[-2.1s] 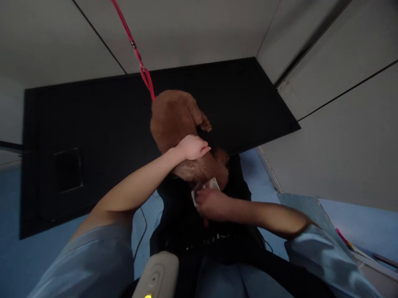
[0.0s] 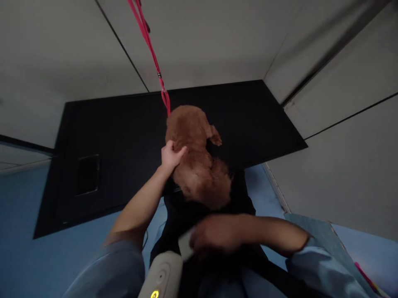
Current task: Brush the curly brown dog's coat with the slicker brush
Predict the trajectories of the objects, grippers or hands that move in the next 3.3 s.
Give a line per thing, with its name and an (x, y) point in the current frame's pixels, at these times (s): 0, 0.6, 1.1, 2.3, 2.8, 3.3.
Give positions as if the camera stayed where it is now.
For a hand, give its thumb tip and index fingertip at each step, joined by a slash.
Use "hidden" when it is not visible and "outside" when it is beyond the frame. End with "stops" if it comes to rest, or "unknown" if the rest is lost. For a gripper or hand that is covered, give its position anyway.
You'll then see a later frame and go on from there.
slicker brush with orange handle: (188, 243) (183, 216) (171, 190) (163, 225) (174, 206) (198, 184)
curly brown dog: (195, 155) (180, 154) (184, 150) (202, 156) (200, 156) (200, 150)
left hand: (185, 147)/(175, 149) (171, 132)/(164, 136) (169, 141)/(165, 148) (197, 161)/(193, 163) (193, 165)/(190, 167) (201, 167)/(194, 154)
right hand: (202, 232)/(197, 236) (189, 213)/(186, 212) (168, 230)/(167, 233) (162, 235)/(161, 234) (166, 232)/(164, 232) (179, 218)/(176, 213)

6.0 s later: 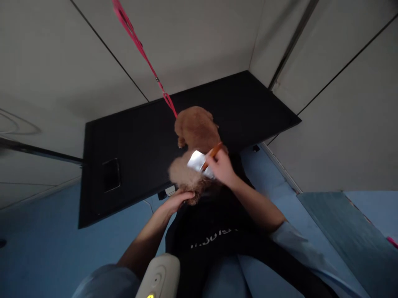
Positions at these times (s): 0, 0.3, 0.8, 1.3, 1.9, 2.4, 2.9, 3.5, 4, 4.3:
slicker brush with orange handle: (201, 163) (200, 155) (196, 161) (199, 163) (195, 159) (199, 163) (214, 160) (207, 172) (206, 168) (208, 175)
curly brown dog: (198, 145) (194, 138) (199, 134) (198, 134) (198, 135) (199, 137) (201, 139) (202, 141) (204, 140) (205, 140)
left hand: (195, 195)/(196, 187) (201, 181)/(201, 175) (213, 180)/(212, 174) unknown
right hand: (211, 156)/(211, 156) (210, 148)/(212, 148) (200, 147)/(204, 145) (202, 152)/(206, 151) (196, 153)/(201, 153) (203, 147)/(207, 147) (221, 142)/(222, 147) (218, 160)/(219, 161) (216, 161)/(217, 161) (219, 162)/(220, 162)

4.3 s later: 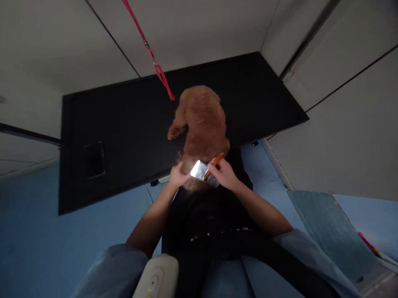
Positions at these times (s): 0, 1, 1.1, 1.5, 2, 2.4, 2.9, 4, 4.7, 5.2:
slicker brush with orange handle: (203, 171) (244, 166) (218, 169) (220, 170) (211, 175) (226, 168) (216, 175) (230, 159) (235, 144) (224, 146)
left hand: (195, 171)/(189, 166) (200, 172)/(195, 162) (200, 172)/(197, 163) (202, 167)/(199, 165) (203, 165)/(200, 167) (203, 163)/(202, 165) (205, 163)/(204, 166) (213, 166)/(206, 161) (218, 181)/(222, 179) (215, 185)/(215, 186)
right hand: (216, 158)/(217, 158) (238, 164)/(237, 164) (233, 166)/(233, 165) (227, 171)/(228, 169) (228, 173)/(230, 172) (233, 170)/(234, 170) (227, 170)/(229, 169) (241, 151)/(242, 152) (236, 144)/(236, 145) (227, 149)/(227, 150)

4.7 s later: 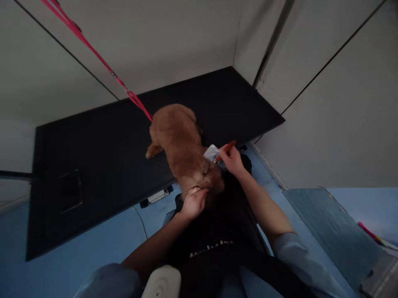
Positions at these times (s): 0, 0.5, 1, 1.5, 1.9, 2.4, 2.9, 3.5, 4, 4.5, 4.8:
slicker brush with orange handle: (215, 154) (203, 158) (208, 158) (203, 158) (199, 181) (204, 189) (212, 184) (215, 183) (211, 185) (210, 184) (213, 178)
left hand: (203, 194)/(208, 191) (201, 199)/(202, 199) (196, 195)/(203, 189) (188, 203)/(195, 201) (184, 203)/(191, 200) (187, 198)/(191, 197) (195, 182)/(197, 186) (199, 191)/(197, 175) (203, 192)/(197, 175) (204, 193)/(196, 177) (204, 194)/(195, 178)
right hand: (216, 155)/(216, 155) (206, 161)/(206, 162) (212, 157)/(212, 158) (205, 165)/(205, 166) (206, 173)/(207, 173) (211, 175)/(213, 174) (221, 172)/(222, 174) (223, 174)/(224, 175) (219, 170)/(219, 171) (215, 168)/(216, 169) (214, 169)/(216, 170)

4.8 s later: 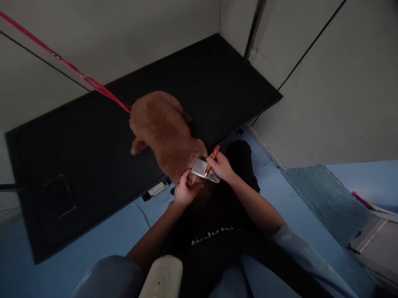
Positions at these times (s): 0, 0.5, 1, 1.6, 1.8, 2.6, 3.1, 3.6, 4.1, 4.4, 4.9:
slicker brush with orange handle: (206, 170) (211, 167) (208, 172) (222, 166) (217, 181) (249, 150) (227, 156) (219, 164) (222, 154) (218, 163) (230, 144)
curly brown dog: (165, 137) (167, 137) (167, 138) (169, 138) (171, 139) (176, 141) (173, 141) (172, 140) (173, 140) (172, 140) (176, 141)
left hand: (200, 185)/(189, 171) (197, 191)/(204, 182) (198, 194)/(204, 191) (208, 163)/(210, 159) unknown
right hand: (207, 161)/(209, 161) (213, 156)/(215, 156) (212, 159)/(214, 159) (232, 158)/(232, 160) (233, 167)/(232, 167) (246, 157)/(245, 155) (238, 157)/(237, 155) (234, 155)/(233, 153) (238, 151)/(237, 149) (234, 152)/(234, 151) (234, 149)/(234, 148)

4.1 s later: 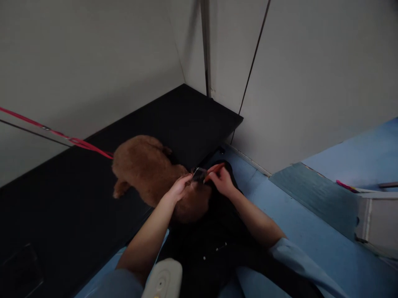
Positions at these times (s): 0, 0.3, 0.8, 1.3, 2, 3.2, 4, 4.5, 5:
slicker brush with orange handle: (201, 175) (199, 185) (206, 166) (209, 166) (207, 185) (170, 177) (169, 186) (179, 167) (168, 174)
curly brown dog: (155, 175) (154, 175) (157, 175) (156, 176) (153, 175) (151, 184) (148, 176) (147, 171) (150, 169)
left hand: (194, 176)/(196, 176) (192, 172)/(196, 178) (188, 167)/(199, 179) (186, 167)/(200, 176) (203, 197)/(195, 184) (148, 220)/(151, 214) unknown
right hand: (213, 170)/(213, 168) (211, 171)/(211, 170) (210, 169)/(210, 168) (210, 168)/(211, 168) (216, 169)/(218, 171) (170, 177)/(172, 177) (178, 186)/(178, 184) (180, 172)/(180, 170) (176, 173)/(176, 171)

